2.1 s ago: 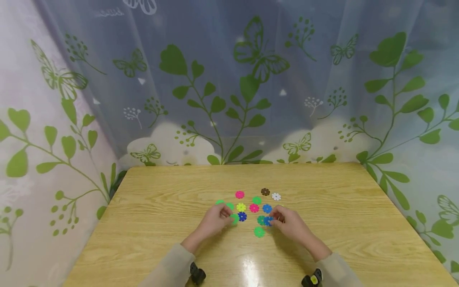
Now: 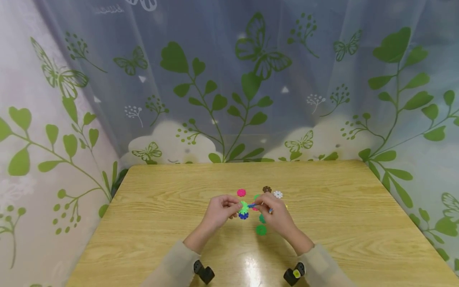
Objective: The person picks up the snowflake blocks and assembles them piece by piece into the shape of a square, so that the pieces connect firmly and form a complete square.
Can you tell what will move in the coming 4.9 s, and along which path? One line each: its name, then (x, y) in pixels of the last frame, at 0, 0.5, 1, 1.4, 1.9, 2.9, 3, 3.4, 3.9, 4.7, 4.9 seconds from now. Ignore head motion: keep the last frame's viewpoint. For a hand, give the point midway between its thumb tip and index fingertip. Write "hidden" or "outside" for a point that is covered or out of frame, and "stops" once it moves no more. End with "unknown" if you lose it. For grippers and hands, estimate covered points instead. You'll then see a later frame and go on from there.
blue snowflake block: (252, 206) (253, 205) (253, 205) (250, 206) (249, 205) (244, 205) stops
yellow snowflake block: (283, 207) (283, 207) (283, 207) (283, 207) (283, 207) (283, 207) (283, 207) (282, 206) (283, 208) (274, 202) (269, 201)
right hand: (254, 204) (252, 202) (253, 203) (252, 204) (257, 202) (281, 199) (280, 200) (279, 203) (280, 205) (272, 196) (268, 196)

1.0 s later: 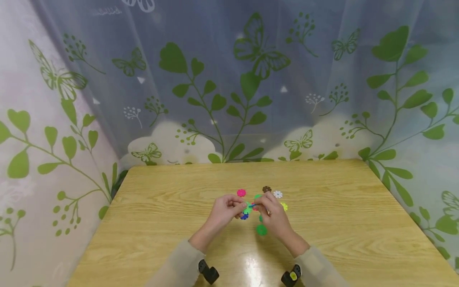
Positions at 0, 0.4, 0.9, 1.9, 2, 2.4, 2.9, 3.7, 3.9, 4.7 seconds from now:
light green snowflake block: (247, 209) (246, 210) (244, 209) (238, 208) stops
blue snowflake block: (252, 205) (250, 206) (249, 205) (243, 205) stops
yellow snowflake block: (284, 207) (284, 207) (284, 207) (284, 207) (284, 207) (282, 206) (283, 208) (273, 202) (269, 201) (257, 199)
right hand: (253, 203) (251, 204) (256, 202) (280, 199) (280, 200) (279, 203) (280, 204) (271, 196) (268, 196) (255, 193)

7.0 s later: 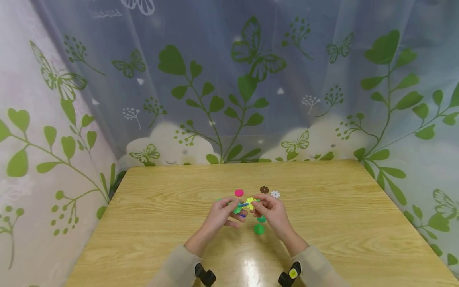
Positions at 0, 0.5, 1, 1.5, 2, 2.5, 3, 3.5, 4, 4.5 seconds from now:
right hand: (251, 197) (250, 198) (255, 198) (268, 191) (276, 190) (272, 189) (272, 191) (272, 193) (272, 194) (267, 194)

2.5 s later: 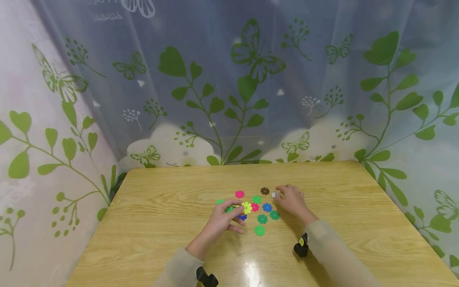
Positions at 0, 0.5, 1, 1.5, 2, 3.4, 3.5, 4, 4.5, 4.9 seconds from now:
white snowflake block: (275, 195) (275, 195) (275, 196) (274, 199) (268, 199) (252, 201) (251, 201) (249, 203) (251, 200) (252, 205)
right hand: (273, 190) (272, 192) (272, 194) (272, 195) (268, 195) (252, 199) (251, 199) (247, 201) (249, 199) (250, 204)

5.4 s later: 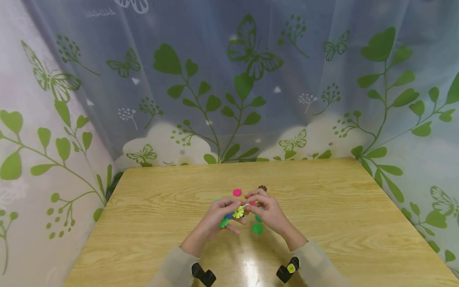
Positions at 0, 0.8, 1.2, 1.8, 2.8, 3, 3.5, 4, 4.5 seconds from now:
teal green snowflake block: (272, 213) (272, 213) (272, 213) (272, 213) (272, 212) (271, 212) (266, 201) (257, 199) (251, 197)
right hand: (245, 203) (257, 200) (266, 199) (268, 206) (269, 208) (269, 206) (265, 197) (257, 193) (250, 193)

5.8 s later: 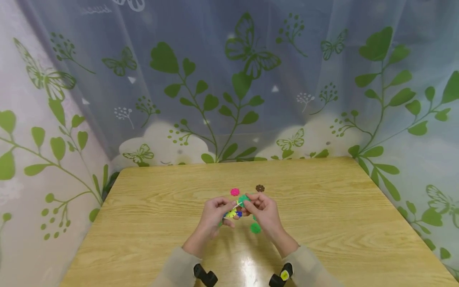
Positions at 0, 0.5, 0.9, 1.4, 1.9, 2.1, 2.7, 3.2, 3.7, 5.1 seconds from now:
light green snowflake block: (220, 224) (223, 224) (225, 223) (232, 239) (233, 245) (233, 244) (230, 241) (232, 241) (232, 240) (234, 236)
blue snowflake block: (224, 218) (228, 217) (231, 216) (235, 231) (236, 235) (235, 234) (232, 232) (233, 231) (233, 231) (234, 226)
yellow snowflake block: (232, 214) (236, 212) (238, 211) (238, 223) (238, 227) (237, 225) (234, 222) (234, 222) (234, 221) (236, 217)
teal green snowflake block: (243, 200) (245, 199) (247, 196) (242, 204) (242, 207) (240, 206) (235, 206) stops
blue snowflake block: (262, 205) (262, 205) (262, 205) (262, 205) (262, 205) (262, 205) (262, 205) (262, 205) (263, 205) (249, 204)
right hand: (243, 197) (246, 193) (248, 191) (243, 198) (245, 199) (250, 197) (261, 195) (260, 199) (261, 201) (251, 201)

